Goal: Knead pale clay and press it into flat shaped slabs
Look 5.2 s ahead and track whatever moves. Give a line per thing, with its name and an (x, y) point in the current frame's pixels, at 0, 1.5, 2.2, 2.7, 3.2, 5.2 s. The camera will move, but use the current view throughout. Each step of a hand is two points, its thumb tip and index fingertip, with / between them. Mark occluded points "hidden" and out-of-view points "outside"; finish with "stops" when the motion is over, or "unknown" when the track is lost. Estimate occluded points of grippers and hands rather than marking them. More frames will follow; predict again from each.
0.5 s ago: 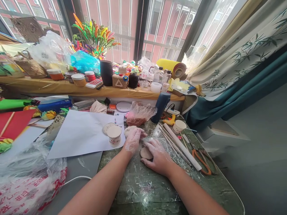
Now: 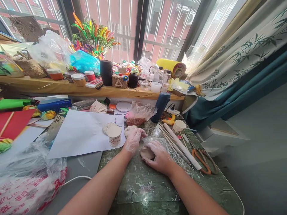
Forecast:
small pale clay piece: (147, 153) (159, 142) (156, 145) (154, 147) (158, 150) (163, 145)
left hand: (141, 129)/(144, 133) (147, 157)/(151, 149) (153, 144)/(149, 142) (153, 143)/(152, 140) (153, 147)/(151, 134) (143, 135)/(145, 132)
right hand: (144, 159)/(144, 149) (162, 137)/(162, 136) (158, 141)/(157, 139) (158, 142)/(157, 139) (159, 141)/(151, 139) (162, 139)/(158, 134)

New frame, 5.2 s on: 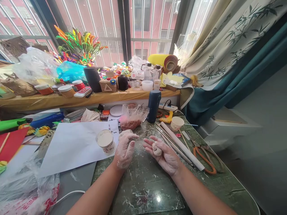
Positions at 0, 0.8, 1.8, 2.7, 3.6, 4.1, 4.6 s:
left hand: (133, 142)/(137, 137) (132, 140)/(138, 143) (156, 170)/(154, 149) (151, 157)/(150, 139) (139, 145)/(137, 153) (155, 166)/(154, 141) (153, 161)/(153, 145)
right hand: (155, 143)/(152, 137) (155, 147)/(152, 139) (156, 144)/(141, 147) (161, 135)/(154, 142) (151, 141)/(136, 147) (154, 143)/(149, 145) (153, 143)/(154, 152)

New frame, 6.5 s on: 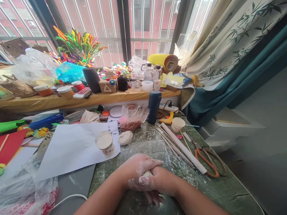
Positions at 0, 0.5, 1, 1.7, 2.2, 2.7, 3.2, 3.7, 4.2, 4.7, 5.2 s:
small pale clay piece: (145, 178) (145, 163) (140, 154) (153, 166) (160, 163) (155, 160) (151, 156) (159, 158) (159, 160) (160, 163) (160, 165)
left hand: (156, 185)/(165, 164) (151, 169)/(153, 146) (144, 153)/(149, 146) (156, 175)/(151, 142) (152, 162)/(153, 156) (146, 152)/(147, 150) (156, 169)/(154, 143) (144, 154)/(148, 146) (138, 142)/(140, 146) (159, 170)/(160, 145) (156, 166)/(156, 147)

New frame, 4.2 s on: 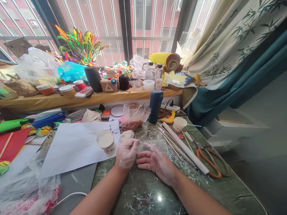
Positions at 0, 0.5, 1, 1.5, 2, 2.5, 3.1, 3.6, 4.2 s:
small pale clay piece: (161, 159) (161, 162) (162, 164) (157, 162) (153, 160) hidden hidden hidden (160, 155)
left hand: (139, 141)/(141, 145) (160, 169)/(161, 144) (157, 165)/(158, 146) (139, 146)/(142, 140) (161, 173)/(156, 141) (155, 159)/(152, 144) (144, 142)/(138, 154) (155, 164)/(155, 143) (153, 157)/(153, 147)
right hand: (154, 143)/(141, 144) (156, 141)/(147, 143) (163, 139)/(161, 157) (157, 139)/(143, 141) (152, 146)/(148, 152) (166, 139)/(162, 152) (159, 138)/(152, 139) (156, 144)/(150, 144) (165, 137)/(157, 150)

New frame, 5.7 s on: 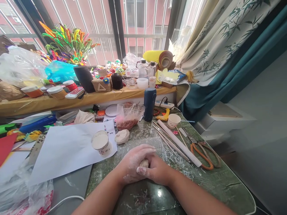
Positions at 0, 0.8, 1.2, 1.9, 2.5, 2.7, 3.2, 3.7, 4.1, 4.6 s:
small pale clay piece: (144, 164) (129, 155) (139, 160) (139, 158) (133, 155) (139, 158) (139, 160) (142, 150) (157, 153) hidden
left hand: (152, 170)/(157, 154) (140, 147)/(140, 155) (149, 157)/(147, 158) (150, 156)/(146, 158) (144, 148)/(138, 157) (148, 154)/(147, 153) (148, 154)/(150, 154) (148, 154)/(146, 139) (141, 146)/(142, 140) (151, 158)/(148, 142)
right hand: (138, 168)/(132, 162) (142, 156)/(142, 169) (133, 166)/(141, 168) (137, 163)/(136, 159) (138, 162)/(135, 165) (138, 158)/(137, 160) (136, 163)/(141, 166) (144, 148)/(142, 149) (156, 136)/(156, 150) (154, 139)/(139, 142)

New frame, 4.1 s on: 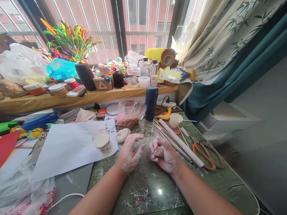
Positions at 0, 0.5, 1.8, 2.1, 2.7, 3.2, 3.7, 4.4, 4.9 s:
small pale clay piece: (159, 152) hidden (155, 162) (151, 155) (149, 148) (159, 147) (144, 151) (141, 159) (141, 164)
left hand: (142, 146)/(143, 139) (152, 157)/(150, 141) (146, 153)/(148, 141) (153, 171)/(150, 139) (154, 160)/(151, 142) (146, 151)/(145, 138) (155, 167)/(151, 141) (149, 159)/(154, 151) (152, 168)/(156, 154)
right hand: (158, 136)/(158, 150) (155, 138)/(140, 141) (159, 135)/(160, 154) (155, 134)/(145, 142) (152, 137)/(147, 143) (160, 135)/(155, 140) (150, 143)/(144, 144) (137, 167)/(136, 154) (137, 166)/(133, 157)

